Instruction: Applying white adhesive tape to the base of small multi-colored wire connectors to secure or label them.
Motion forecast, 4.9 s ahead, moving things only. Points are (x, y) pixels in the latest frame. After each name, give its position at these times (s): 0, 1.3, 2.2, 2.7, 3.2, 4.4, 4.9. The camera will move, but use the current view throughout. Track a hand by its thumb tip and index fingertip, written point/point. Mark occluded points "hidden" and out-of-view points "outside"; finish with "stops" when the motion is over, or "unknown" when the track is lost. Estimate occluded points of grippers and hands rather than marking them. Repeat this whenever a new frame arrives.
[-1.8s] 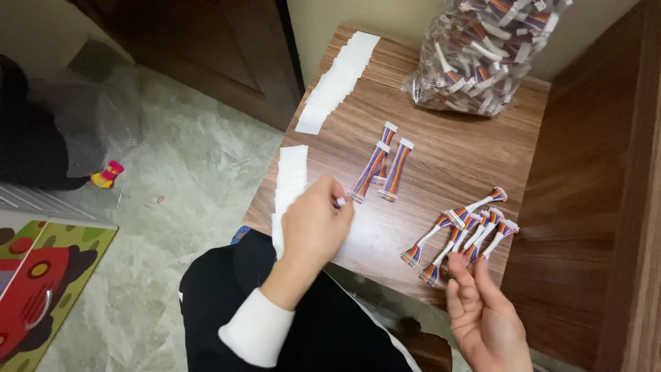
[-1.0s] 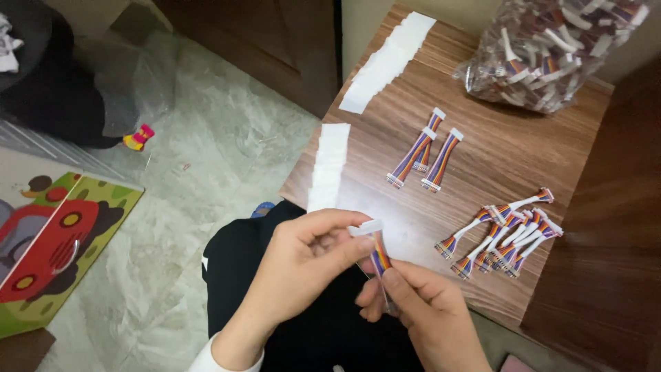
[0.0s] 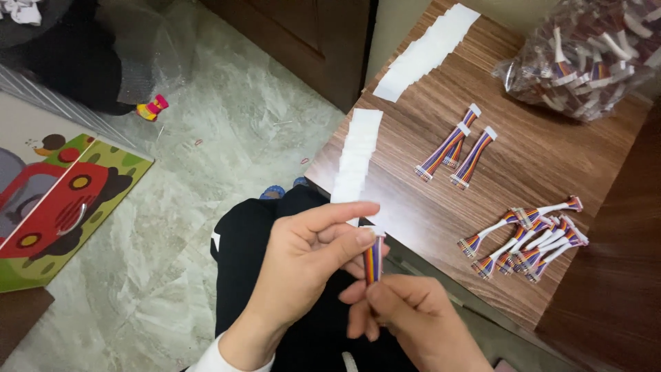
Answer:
multi-colored wire connector: (374, 273) (395, 189) (388, 188) (386, 187) (385, 190) (353, 240) (352, 235)
piece of white tape: hidden hidden hidden hidden (343, 276) (348, 259) (344, 255)
left hand: (364, 241)/(377, 214) (350, 192)/(356, 190) (349, 196)/(347, 185) (346, 199)/(355, 178) (336, 283)/(336, 272) (358, 257)/(343, 262) (355, 250)/(337, 257)
right hand: (374, 288)/(345, 302) (391, 196)/(380, 190) (386, 199)/(378, 191) (383, 198)/(376, 191) (382, 200)/(373, 193) (368, 268)/(346, 250) (368, 270)/(348, 254)

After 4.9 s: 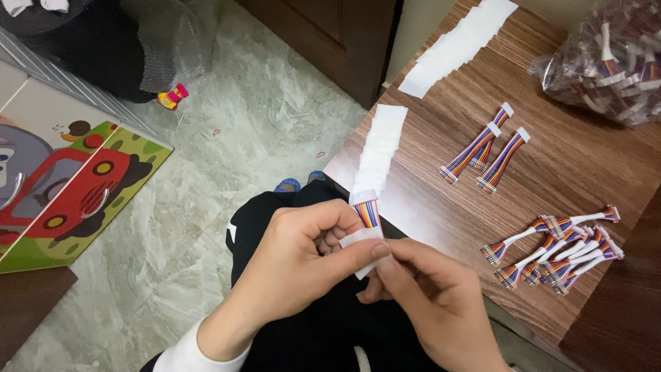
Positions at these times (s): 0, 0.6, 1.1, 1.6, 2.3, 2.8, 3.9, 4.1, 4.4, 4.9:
multi-colored wire connector: (373, 234) (381, 250) (363, 275) (374, 312) (377, 310) (384, 311) (394, 297) (374, 291) (385, 281) (376, 274)
piece of white tape: (365, 253) (375, 246) (366, 272) (374, 312) (377, 310) (384, 311) hidden hidden (382, 274) (375, 270)
left hand: (378, 250)/(358, 256) (347, 222)/(353, 206) (361, 294)/(376, 286) (373, 323)/(368, 317) (368, 322)/(368, 318) (367, 316)/(379, 305) (389, 294)/(368, 309) (386, 278)/(389, 271) (392, 289)/(404, 271) (363, 248)/(392, 268)
right hand: (388, 270)/(368, 252) (392, 276)/(394, 263) (391, 303)/(386, 295) (387, 314)/(381, 312) (396, 330)/(391, 316) (397, 326)/(389, 316) (390, 321)/(380, 315) (400, 302)/(385, 306) (400, 289)/(373, 295) (384, 297)/(369, 282)

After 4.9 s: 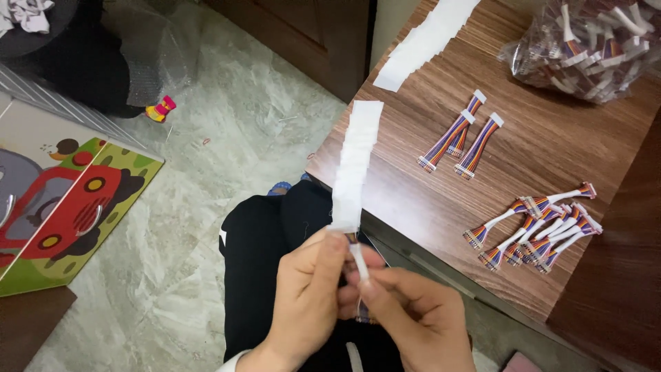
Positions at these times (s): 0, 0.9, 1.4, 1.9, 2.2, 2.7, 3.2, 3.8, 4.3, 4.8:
multi-colored wire connector: (360, 269) (349, 263) (355, 247) (356, 245) (359, 258) (356, 253) (357, 258) (362, 267) (362, 277) (375, 268)
piece of white tape: (359, 265) (349, 262) (354, 243) (355, 240) (359, 257) (356, 252) (357, 258) (362, 267) (362, 278) (376, 268)
left hand: (345, 244)/(375, 261) (336, 232)/(345, 221) (360, 260)/(358, 217) (365, 255)/(346, 194) (352, 241)/(343, 188) (343, 236)/(366, 215) (350, 254)/(359, 255) (359, 260)/(363, 261) (358, 257)/(370, 267) (376, 283)/(367, 280)
right hand: (370, 291)/(356, 277) (355, 294)/(342, 284) (366, 281)/(349, 268) (363, 283)/(348, 274) (362, 288)/(344, 267) (370, 278)/(349, 278) (368, 284)/(351, 302) (361, 296)/(346, 292) (360, 302)/(345, 301) (380, 278)/(363, 256)

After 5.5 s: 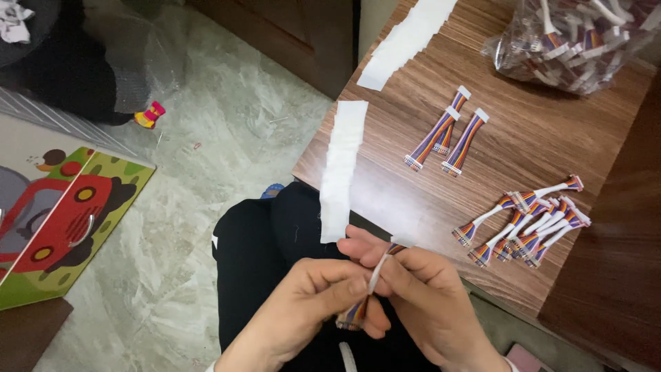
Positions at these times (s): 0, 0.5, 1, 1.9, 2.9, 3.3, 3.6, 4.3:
multi-colored wire connector: (376, 276) (373, 273) (405, 266) (422, 209) (460, 210) stops
multi-colored wire connector: (466, 142) (466, 142) (466, 142) (466, 118) (362, 233) (346, 272) (378, 220) (393, 167)
piece of white tape: (376, 276) (375, 268) (406, 266) hidden (461, 209) stops
left hand: (362, 279)/(382, 294) (361, 279)/(376, 296) (400, 285)/(416, 274) (436, 214)/(436, 201) (356, 217)/(365, 197) (347, 276)/(341, 285) (320, 212)/(324, 200) (329, 153)/(333, 146)
right hand: (384, 265)/(371, 279) (376, 271)/(371, 292) (422, 243)/(396, 258) (465, 139)/(476, 145) (372, 245)/(351, 265) (358, 284)/(350, 300) (383, 232)/(368, 237) (396, 177)/(382, 175)

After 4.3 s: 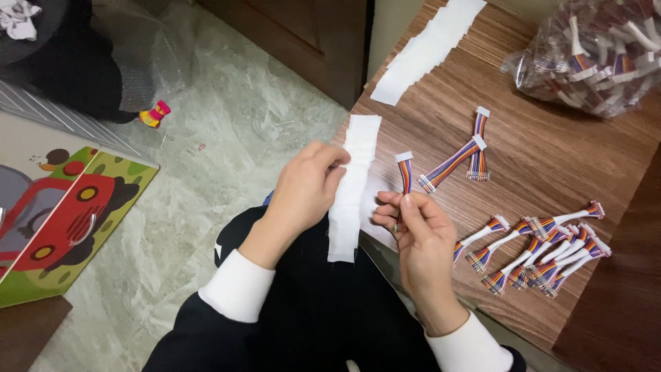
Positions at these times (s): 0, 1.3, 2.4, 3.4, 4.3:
multi-colored wire connector: (406, 190) (406, 191) (403, 190) (382, 201) (378, 201)
left hand: (339, 172)/(344, 164) (358, 180)/(354, 178) (343, 222)/(348, 205) (326, 195)/(316, 173) (332, 193)/(329, 190)
right hand: (409, 200)/(393, 196) (407, 204)/(391, 199) (409, 204)/(395, 198) (358, 215)/(369, 211) (356, 208)/(369, 213)

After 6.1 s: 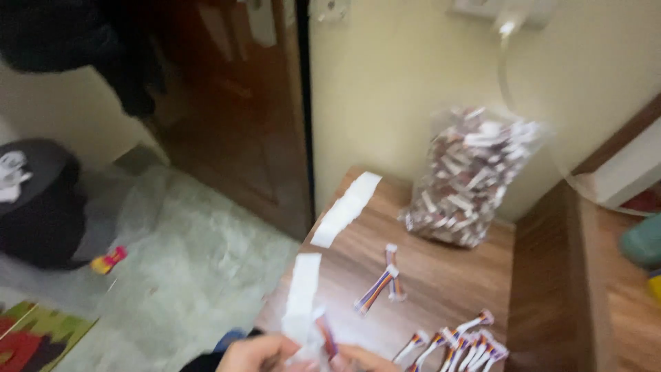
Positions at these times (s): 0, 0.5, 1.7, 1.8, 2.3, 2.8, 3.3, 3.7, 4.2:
multi-colored wire connector: (328, 343) (335, 343) (322, 347) (319, 346) (314, 358) outside outside outside outside
piece of white tape: hidden (324, 367) (315, 360) (315, 364) (311, 371) outside outside outside outside
right hand: (340, 362)/(332, 354) outside/(333, 350) outside/(335, 367) outside outside/(330, 369) outside outside outside outside

